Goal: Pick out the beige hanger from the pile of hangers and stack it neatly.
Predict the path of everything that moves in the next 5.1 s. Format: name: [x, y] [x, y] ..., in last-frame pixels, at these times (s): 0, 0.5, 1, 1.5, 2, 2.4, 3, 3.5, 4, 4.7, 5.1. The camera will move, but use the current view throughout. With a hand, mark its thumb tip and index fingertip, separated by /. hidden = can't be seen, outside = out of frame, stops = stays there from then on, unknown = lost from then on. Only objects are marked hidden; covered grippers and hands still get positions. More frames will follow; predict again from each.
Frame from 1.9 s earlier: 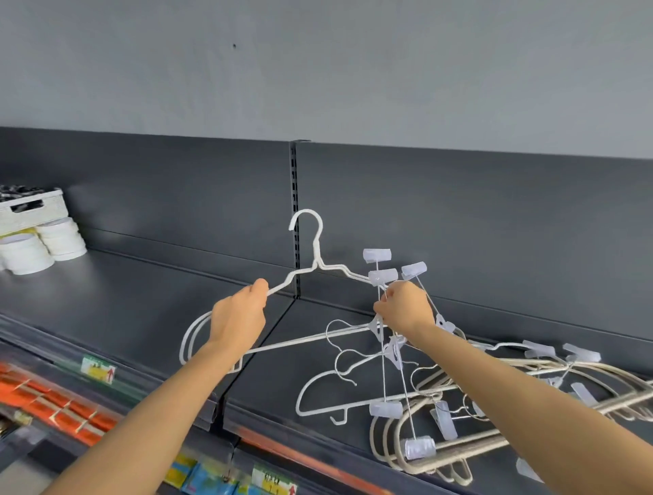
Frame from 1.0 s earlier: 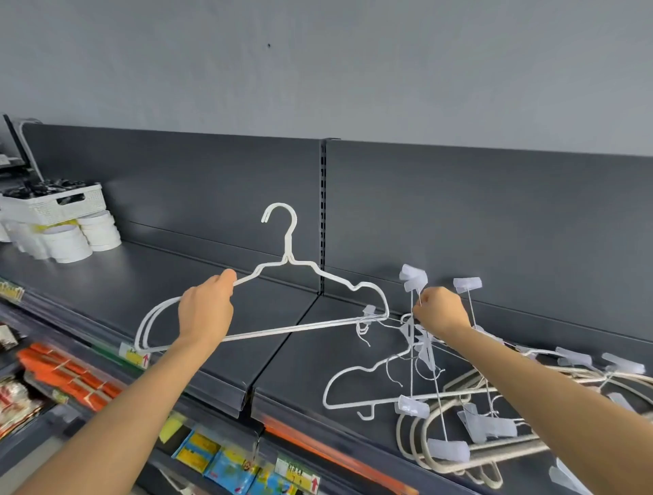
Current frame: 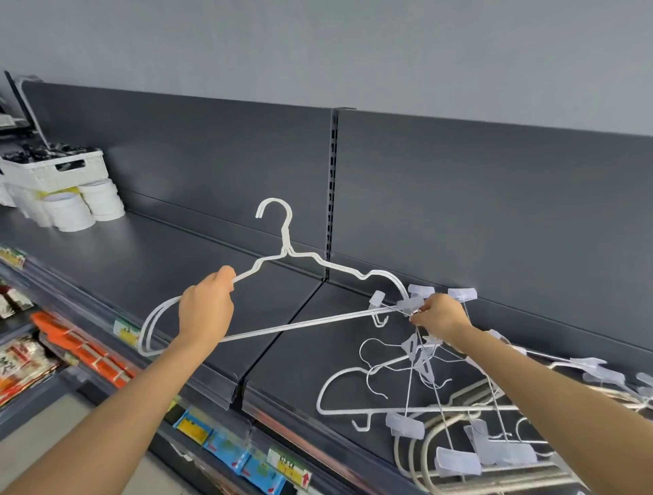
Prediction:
pair of white hangers: [281, 291] [288, 294] [273, 268] [328, 261] [473, 331] [644, 403] outside outside outside stops
left hand: [207, 297]/[222, 291] [221, 316]/[235, 306] [184, 289]/[196, 284] [232, 276]/[250, 272] [391, 303]/[409, 307] [625, 362]/[622, 334] outside outside outside [584, 439]/[565, 371] [461, 420]/[452, 370]
right hand: [417, 319]/[424, 320] [433, 303]/[440, 305] [412, 300]/[428, 294] [444, 312]/[504, 257] [544, 416]/[602, 320] outside outside outside outside outside [618, 436]/[612, 435]

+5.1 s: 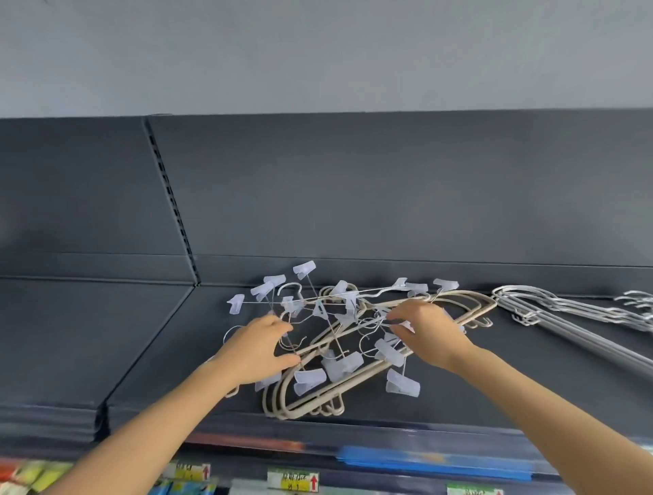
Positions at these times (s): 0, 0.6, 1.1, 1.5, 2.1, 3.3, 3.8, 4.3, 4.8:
single white hanger: [311, 327] [311, 327] [304, 331] [303, 330] [306, 322] [318, 328] [320, 329] [323, 338] [330, 335]
pair of wire clip hangers: [271, 325] [271, 325] [271, 325] [222, 342] [220, 326] [240, 305] [245, 309] [218, 302] [231, 309]
left hand: [300, 355]/[295, 321] [271, 338]/[272, 348] [222, 339]/[233, 339] [232, 341]/[231, 328] [218, 320]/[227, 310] [240, 300]/[255, 295] [241, 308]/[255, 306] [225, 297]/[227, 299] [269, 293]/[261, 294]
right hand: [396, 323]/[397, 324] [422, 314]/[386, 312] [393, 304]/[387, 313] [362, 320]/[359, 325] [374, 309]/[372, 314] [392, 315]/[389, 320] [394, 319]/[391, 322] [407, 321]/[403, 325] [416, 320]/[411, 326]

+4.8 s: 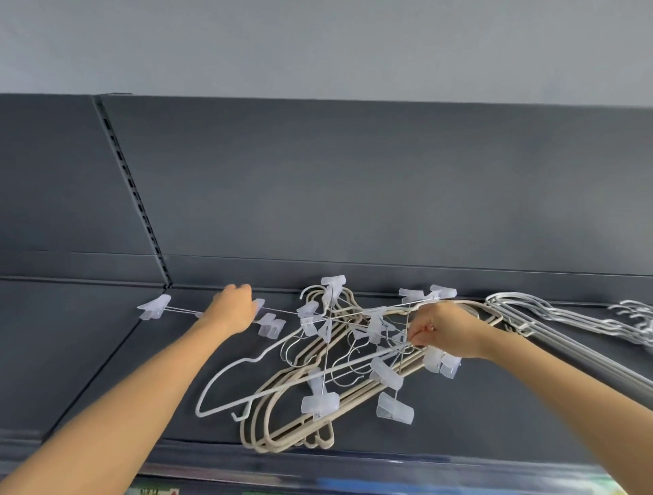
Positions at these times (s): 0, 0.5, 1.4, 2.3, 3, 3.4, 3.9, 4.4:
single white hanger: [318, 347] [352, 340] [350, 329] [335, 330] [325, 330] [313, 343] [301, 352] [301, 352]
wire clip hanger: [328, 337] [329, 338] [304, 342] [270, 351] [192, 351] [187, 344] [158, 359] [158, 359]
left hand: [251, 299]/[243, 299] [340, 335]/[338, 324] [326, 307]/[324, 321] [303, 313]/[304, 325] [248, 312]/[246, 325] [238, 309]/[230, 322] [269, 342]/[266, 321] [281, 390]/[278, 334]
right hand: [413, 335]/[408, 341] [447, 308]/[434, 301] [441, 296]/[435, 305] [464, 287]/[456, 288] [469, 295]/[462, 294] [451, 331]/[440, 323] [403, 356]/[420, 341] [360, 390]/[371, 328]

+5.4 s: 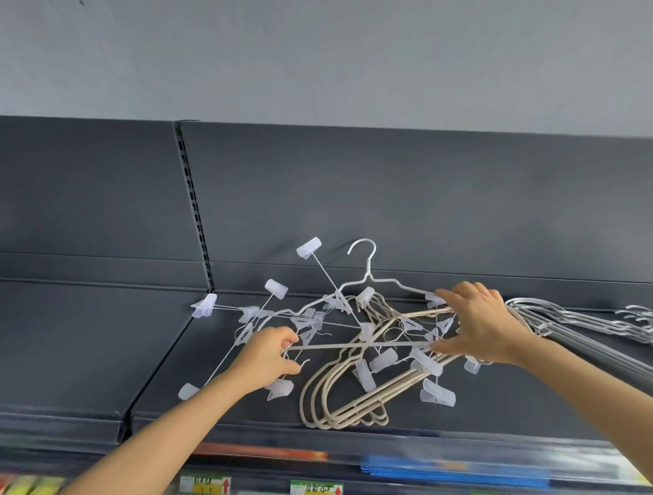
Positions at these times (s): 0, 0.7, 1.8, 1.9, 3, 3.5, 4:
single white hanger: [369, 316] [381, 325] [386, 327] [388, 329] [403, 319] stops
wire clip hanger: [240, 337] [240, 337] [241, 329] [245, 327] [252, 311] [260, 311] [272, 307]
left hand: [297, 367]/[297, 336] [276, 360]/[288, 354] [237, 352]/[249, 342] [240, 350]/[250, 340] [235, 331]/[260, 314] [259, 318]/[276, 310] [327, 302]/[337, 300]
right hand: [424, 345]/[432, 284] [431, 362]/[443, 301] [445, 368]/[448, 316] [449, 367]/[452, 315] [472, 353]/[468, 311] [472, 354]/[469, 304] [468, 352]/[468, 298]

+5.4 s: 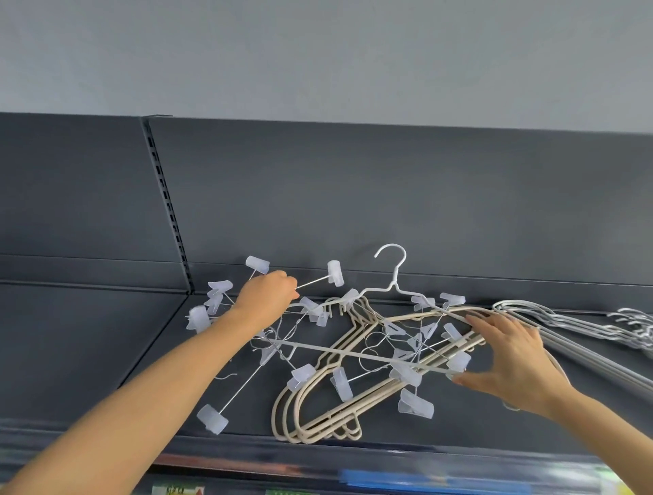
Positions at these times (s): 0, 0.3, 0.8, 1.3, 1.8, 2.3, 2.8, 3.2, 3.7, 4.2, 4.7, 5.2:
single white hanger: [393, 326] [395, 326] [390, 321] [384, 315] [395, 297] [408, 284] [396, 297] [392, 308] [385, 273] [387, 280] [388, 285] [386, 291]
wire clip hanger: [230, 311] [230, 311] [230, 311] [210, 335] [217, 320] [221, 309] [214, 323] [204, 327] [208, 311] [234, 343] stops
wire clip hanger: [270, 296] [265, 303] [260, 281] [249, 276] [248, 262] [240, 257] [234, 272] [236, 266] [217, 257] [208, 270] [211, 320] [234, 334]
left hand: [295, 288]/[280, 292] [278, 287]/[267, 295] [272, 279]/[270, 282] [259, 276]/[261, 282] [261, 256]/[257, 271] [249, 243]/[253, 250] [239, 258]/[245, 261] [238, 251]/[244, 257] [219, 240]/[227, 244] [215, 255]/[226, 260] [211, 315]/[220, 317] [254, 295]/[251, 304]
right hand: [450, 380]/[462, 319] [455, 380]/[471, 328] [450, 384]/[466, 318] [450, 380]/[465, 313] [456, 352]/[478, 293] [456, 340]/[488, 288] [434, 322]/[451, 307] [373, 263]/[373, 268] [368, 244]/[373, 254] [368, 261]/[373, 269] [372, 268]/[373, 275] [374, 275]/[373, 283]

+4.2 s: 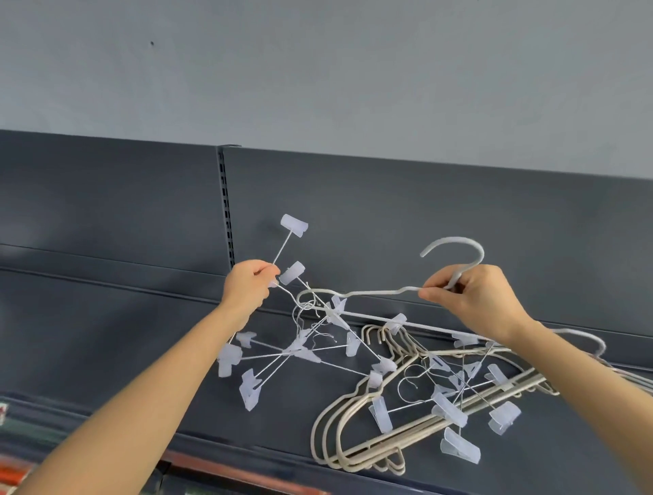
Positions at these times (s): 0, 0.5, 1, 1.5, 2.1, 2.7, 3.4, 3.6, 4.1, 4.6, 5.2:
single white hanger: [439, 311] [438, 317] [436, 322] [429, 331] [430, 318] [440, 327] [591, 375] outside outside outside outside
pair of wire clip hangers: [296, 345] [296, 345] [296, 345] [288, 353] [276, 338] [267, 350] stops
wire clip hanger: [262, 286] [257, 333] [277, 350] [288, 349] [271, 336] [270, 350] hidden hidden hidden hidden hidden
left hand: [270, 272]/[279, 278] [258, 328]/[266, 331] [299, 314]/[295, 322] [295, 315]/[289, 319] [283, 315]/[277, 319] [301, 330]/[292, 285] [447, 346]/[439, 292] [522, 352]/[516, 296] [640, 385]/[627, 331] [646, 395]/[633, 344] [611, 396]/[594, 344]
right hand: [420, 291]/[425, 299] [422, 299]/[424, 305] [424, 306]/[424, 313] [417, 309]/[417, 316] [422, 277]/[426, 287] [442, 283]/[444, 288] [621, 311]/[611, 319] outside outside outside outside

